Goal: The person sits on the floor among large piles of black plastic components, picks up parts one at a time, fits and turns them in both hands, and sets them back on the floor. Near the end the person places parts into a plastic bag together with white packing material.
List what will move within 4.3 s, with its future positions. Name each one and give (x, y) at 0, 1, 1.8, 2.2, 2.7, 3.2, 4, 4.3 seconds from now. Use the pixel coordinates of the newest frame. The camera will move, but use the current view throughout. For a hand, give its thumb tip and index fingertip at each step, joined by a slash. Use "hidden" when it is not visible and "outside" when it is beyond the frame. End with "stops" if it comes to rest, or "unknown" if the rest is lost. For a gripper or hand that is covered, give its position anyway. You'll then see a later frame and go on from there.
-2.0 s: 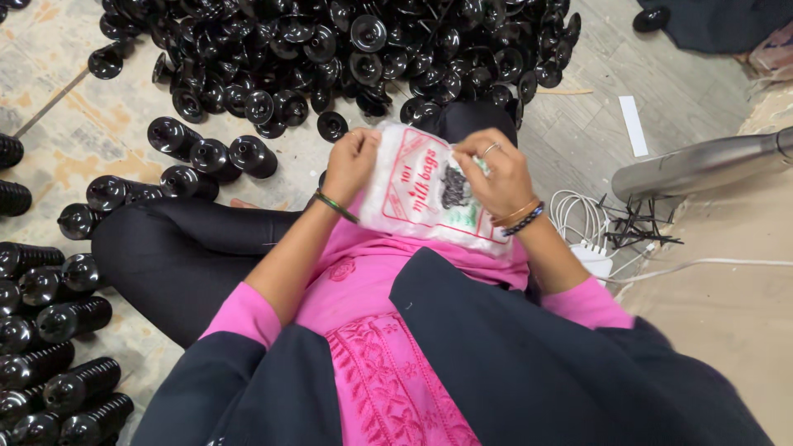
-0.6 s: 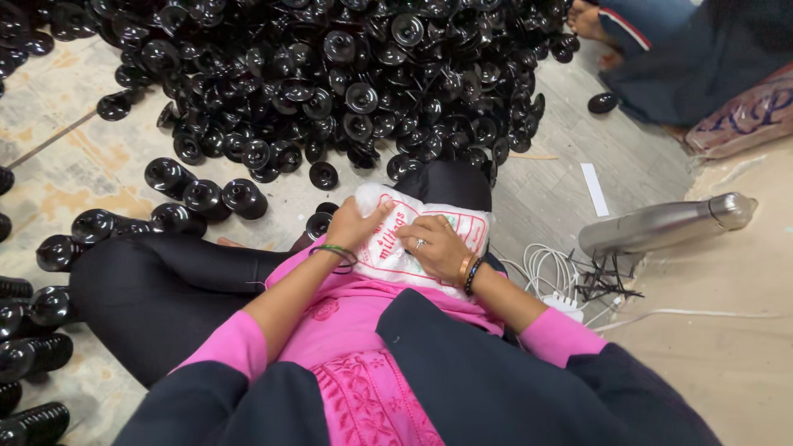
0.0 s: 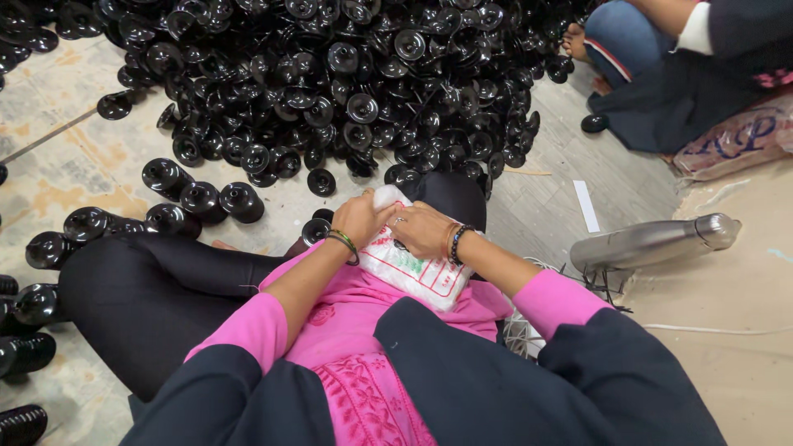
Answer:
white pack of milk bags with red print: (415, 250) (419, 249) (426, 229) (433, 229) (432, 229) (422, 231) (423, 234) (433, 235)
thin translucent plastic bag: hidden hidden hidden hidden hidden hidden (423, 208) (438, 201)
left hand: (398, 208)/(372, 203) (400, 207)/(375, 201) (388, 188)/(377, 203) (386, 193)/(390, 204) (383, 197)/(386, 211) (369, 193)/(370, 211) (399, 230)/(386, 206) (410, 234)/(392, 202)
right hand: (400, 241)/(398, 234) (387, 258)/(410, 239) (426, 216)/(425, 213) (420, 220)/(419, 216) (418, 216)/(419, 215) (431, 221)/(434, 216) (445, 212)/(438, 204) (438, 208)/(431, 214)

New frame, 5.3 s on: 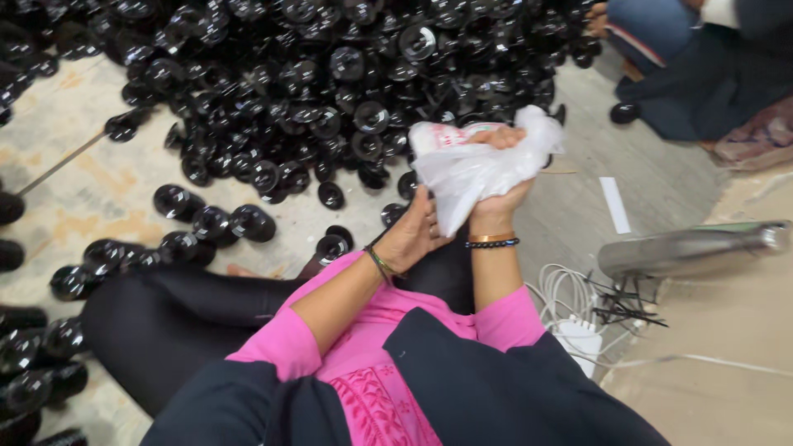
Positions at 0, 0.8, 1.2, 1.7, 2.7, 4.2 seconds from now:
thin translucent plastic bag: (483, 171) (317, 222) (273, 215) (124, 287) (300, 225) (313, 259)
left hand: (421, 188)/(449, 195) (289, 191)/(298, 191) (234, 195)/(246, 199) (57, 288)/(70, 278) (280, 206)/(290, 211) (295, 221)/(296, 211)
right hand: (531, 143)/(523, 142) (320, 195)/(311, 174) (309, 205)/(310, 203) (363, 194)/(361, 183) (303, 220)/(313, 202) (319, 207)/(316, 198)

